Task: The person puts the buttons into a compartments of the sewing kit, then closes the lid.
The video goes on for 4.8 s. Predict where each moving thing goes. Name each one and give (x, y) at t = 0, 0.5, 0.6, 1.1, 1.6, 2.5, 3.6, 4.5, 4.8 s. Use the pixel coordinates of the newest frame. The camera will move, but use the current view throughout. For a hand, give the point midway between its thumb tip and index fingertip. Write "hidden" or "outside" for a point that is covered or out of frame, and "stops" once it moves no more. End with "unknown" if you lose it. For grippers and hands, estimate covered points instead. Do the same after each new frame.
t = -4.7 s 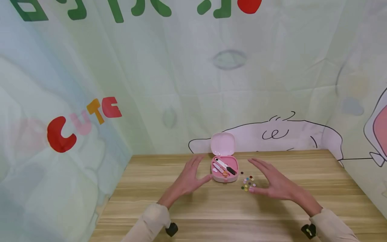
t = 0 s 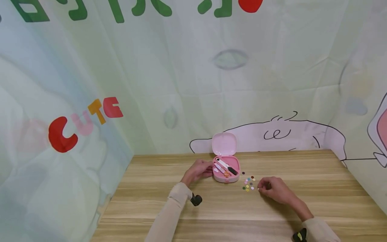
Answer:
white button: (259, 189) (258, 189) (258, 189) (254, 180) (243, 170) (236, 163) (235, 167) stops
right hand: (250, 189) (249, 189) (249, 188) (247, 178) (236, 167) (227, 162) (245, 173) stops

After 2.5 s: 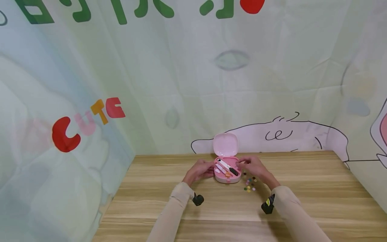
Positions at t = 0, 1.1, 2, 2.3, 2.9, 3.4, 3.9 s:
dark red button: (254, 178) (254, 178) (254, 178) (255, 179) (255, 179) (252, 177) (245, 169)
right hand: (228, 163) (246, 174) (246, 176) (246, 177) (247, 178) (244, 174) (238, 167)

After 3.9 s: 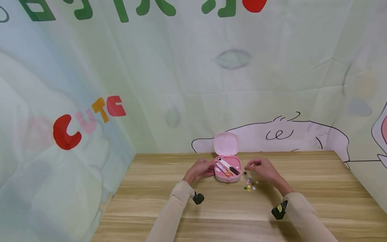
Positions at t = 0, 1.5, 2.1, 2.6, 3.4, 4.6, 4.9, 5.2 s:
dark red button: (245, 169) (235, 163) stops
pale yellow button: (256, 182) (256, 182) (256, 182) (256, 182) (256, 183) (255, 182) (253, 179) (251, 176)
right hand: (238, 166) (232, 161) (243, 171) (248, 180) (248, 181) (248, 179) (246, 177) (242, 173)

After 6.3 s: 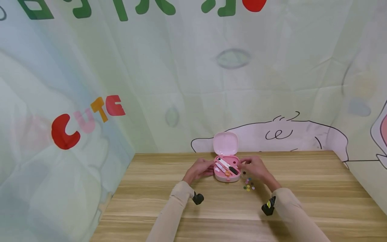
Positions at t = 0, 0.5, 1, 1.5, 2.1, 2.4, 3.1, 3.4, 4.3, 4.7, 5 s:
black button: (244, 173) (244, 173) (244, 173) (244, 173) (244, 173) (244, 173) (244, 174) (246, 169) (240, 162) (236, 162) (235, 162)
right hand: (230, 164) (228, 161) (232, 161) (237, 168) (236, 172) (236, 172) (237, 171) (238, 167) (232, 160) (228, 160) (228, 160)

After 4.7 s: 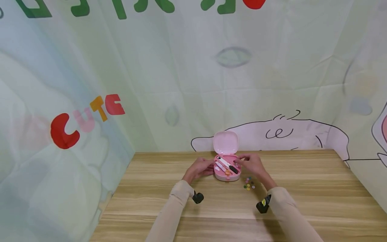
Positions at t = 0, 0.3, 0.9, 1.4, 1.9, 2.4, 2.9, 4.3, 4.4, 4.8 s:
right hand: (229, 159) (228, 159) (231, 158) (240, 165) (242, 176) (243, 183) (243, 183) (246, 183) (246, 182) (245, 178)

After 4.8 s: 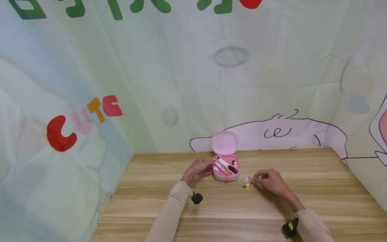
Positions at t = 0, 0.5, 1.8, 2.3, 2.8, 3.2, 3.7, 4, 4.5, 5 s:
pale lavender button: (252, 180) (248, 173) (232, 158) (231, 160) stops
right hand: (244, 178) (240, 170) (225, 156) (224, 156) (229, 155) (235, 159) (239, 168) (242, 174) (243, 182) (243, 182)

